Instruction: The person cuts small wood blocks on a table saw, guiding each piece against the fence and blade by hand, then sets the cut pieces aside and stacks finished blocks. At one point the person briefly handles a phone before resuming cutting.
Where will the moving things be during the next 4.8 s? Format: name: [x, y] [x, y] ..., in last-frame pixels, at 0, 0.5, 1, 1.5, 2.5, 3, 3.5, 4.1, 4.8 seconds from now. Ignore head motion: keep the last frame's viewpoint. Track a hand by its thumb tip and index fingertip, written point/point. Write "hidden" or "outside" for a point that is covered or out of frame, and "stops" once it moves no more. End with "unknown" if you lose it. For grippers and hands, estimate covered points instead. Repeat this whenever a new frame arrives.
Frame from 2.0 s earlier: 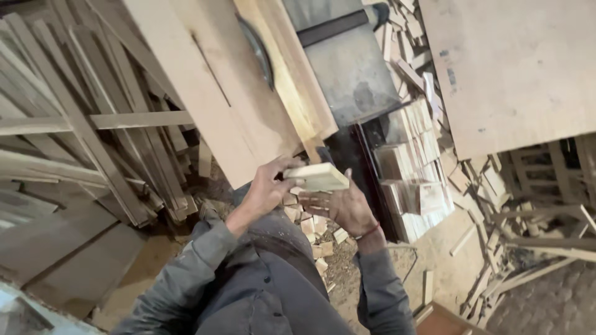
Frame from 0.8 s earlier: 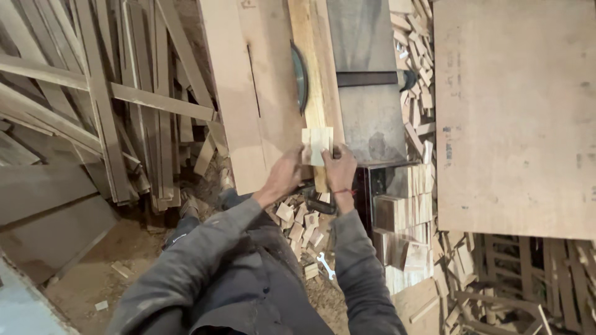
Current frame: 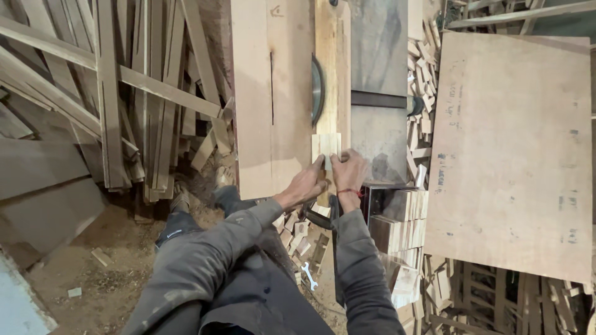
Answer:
pale square wood block: [326, 150] [323, 133] [324, 120] [324, 112] [325, 98] [343, 79] [305, 197] [313, 199] [322, 192]
narrow wood offcut strip: hidden hidden hidden hidden hidden [317, 126] [317, 126] [284, 200] hidden
left hand: [329, 182]/[322, 149] [329, 166]/[318, 132] [332, 152]/[322, 119] [333, 157]/[327, 122] [333, 157]/[329, 129] [301, 174]/[305, 149] [299, 188]/[304, 181] [287, 203]/[285, 184] [313, 197]/[311, 186]
right hand: [332, 154]/[340, 155] [330, 136]/[338, 137] [331, 123]/[338, 124] [330, 115]/[338, 116] [330, 99]/[337, 100] [346, 81]/[355, 82] [322, 200]/[319, 195] [323, 210]/[325, 202] [330, 193]/[333, 187]

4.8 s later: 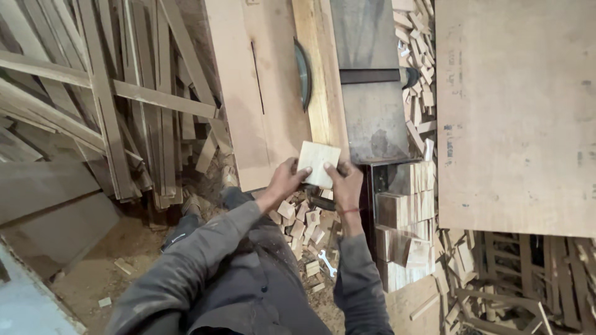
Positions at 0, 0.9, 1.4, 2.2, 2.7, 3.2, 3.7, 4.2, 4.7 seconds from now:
pale square wood block: [319, 164] [321, 125] [319, 106] [317, 96] [316, 88] [316, 82] [315, 78] [313, 69] [315, 47]
left hand: [310, 169]/[308, 159] [328, 162]/[320, 128] [327, 145]/[317, 113] [331, 143]/[318, 112] [331, 134]/[317, 104] [328, 129]/[319, 100] [330, 125]/[323, 88] [327, 132]/[327, 111] [301, 160]/[309, 143]
right hand: [327, 164]/[330, 157] [327, 126]/[335, 127] [326, 108]/[334, 110] [324, 97]/[332, 97] [324, 88]/[331, 88] [323, 83]/[331, 83] [322, 78]/[330, 78] [321, 68]/[327, 67] [315, 46]/[324, 47]

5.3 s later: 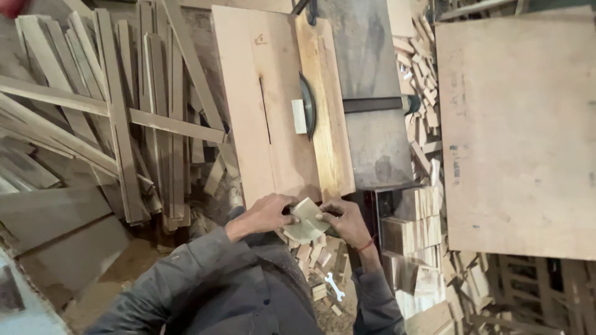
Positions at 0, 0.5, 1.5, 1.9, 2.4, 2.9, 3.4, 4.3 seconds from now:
pale square wood block: [306, 221] [304, 131] [330, 163] [328, 154] [325, 138] [324, 126] [324, 120] [324, 113]
left hand: [297, 219]/[299, 203] [297, 146]/[301, 138] [324, 194]/[325, 172] [337, 192]/[329, 162] [339, 176]/[330, 147] [342, 162]/[332, 133] [348, 159]/[334, 129] [346, 148]/[333, 121]
right hand: [319, 216]/[320, 211] [339, 213]/[341, 204] [336, 170]/[343, 163] [334, 158]/[343, 155] [333, 140]/[340, 139] [331, 130]/[339, 128] [331, 124]/[339, 121] [330, 116]/[337, 115]

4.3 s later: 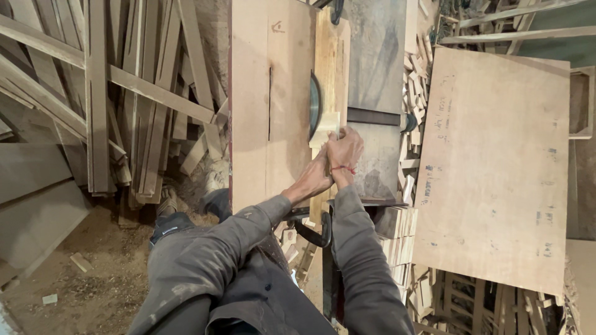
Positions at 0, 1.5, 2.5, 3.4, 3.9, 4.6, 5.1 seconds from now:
pale square wood block: [326, 128] [312, 144] [313, 217] [334, 174] [326, 168] [329, 146] [329, 137]
left hand: [343, 169]/[334, 139] [296, 155]/[300, 144] [301, 226]/[301, 227] [312, 197]/[320, 182] [330, 203]/[321, 172] [339, 186]/[332, 152] [339, 180]/[328, 143]
right hand: [331, 132]/[337, 131] [322, 245]/[322, 234] [319, 227]/[319, 216] [342, 175]/[349, 171] [334, 171]/[341, 171] [337, 148]/[343, 150] [335, 139]/[342, 141]

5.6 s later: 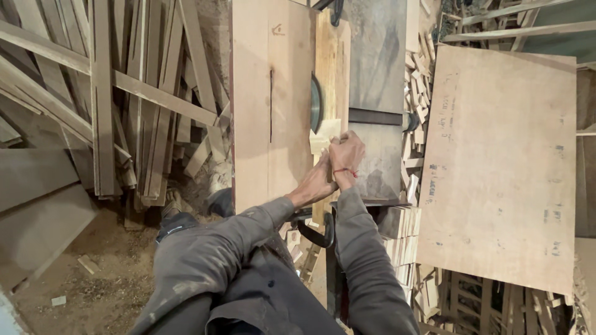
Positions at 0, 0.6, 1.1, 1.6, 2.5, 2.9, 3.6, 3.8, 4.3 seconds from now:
pale square wood block: [327, 133] [328, 128] [328, 128] [334, 121] hidden hidden hidden hidden hidden
small triangular wood offcut: hidden hidden [299, 148] [299, 148] [297, 232] hidden hidden hidden hidden
left hand: [342, 181]/[333, 144] [343, 176]/[333, 141] [342, 175]/[332, 137] [310, 207]/[315, 192] [279, 241]/[286, 232] [290, 295]/[292, 283] [130, 284]/[128, 281] [135, 297]/[143, 286] [141, 277]/[142, 264]
right hand: [334, 137]/[339, 139] [333, 131]/[340, 133] [333, 128]/[338, 129] [335, 117]/[344, 118] [323, 272]/[326, 265] [356, 290]/[361, 287] [353, 275]/[357, 269] [351, 266]/[353, 258] [311, 236]/[312, 227]

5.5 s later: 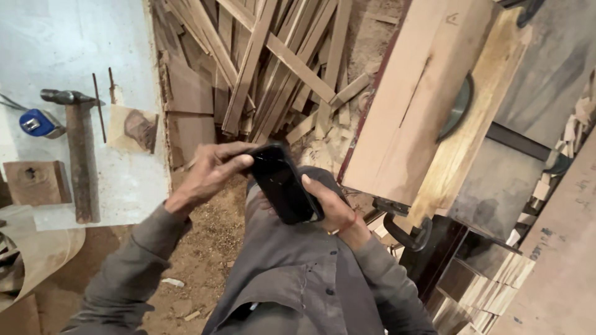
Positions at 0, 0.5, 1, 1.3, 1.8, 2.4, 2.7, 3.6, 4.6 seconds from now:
black smartphone: [284, 183] [299, 190] [291, 188] [284, 181] [283, 181] [257, 166] [132, 147] [132, 150] hidden
left hand: [249, 159]/[259, 150] [272, 162]/[284, 158] [263, 161]/[272, 155] [254, 155]/[264, 151] [254, 153]/[265, 151] [224, 142]/[237, 138] [100, 116]/[106, 114] [252, 146]/[247, 151] [296, 182]/[298, 174]
right hand: [304, 175]/[272, 182] [320, 176]/[285, 178] [316, 172]/[289, 173] [314, 175]/[295, 178] [311, 174]/[293, 176] [318, 174]/[300, 177] [344, 178]/[326, 177] [404, 237]/[399, 229] [445, 330]/outside

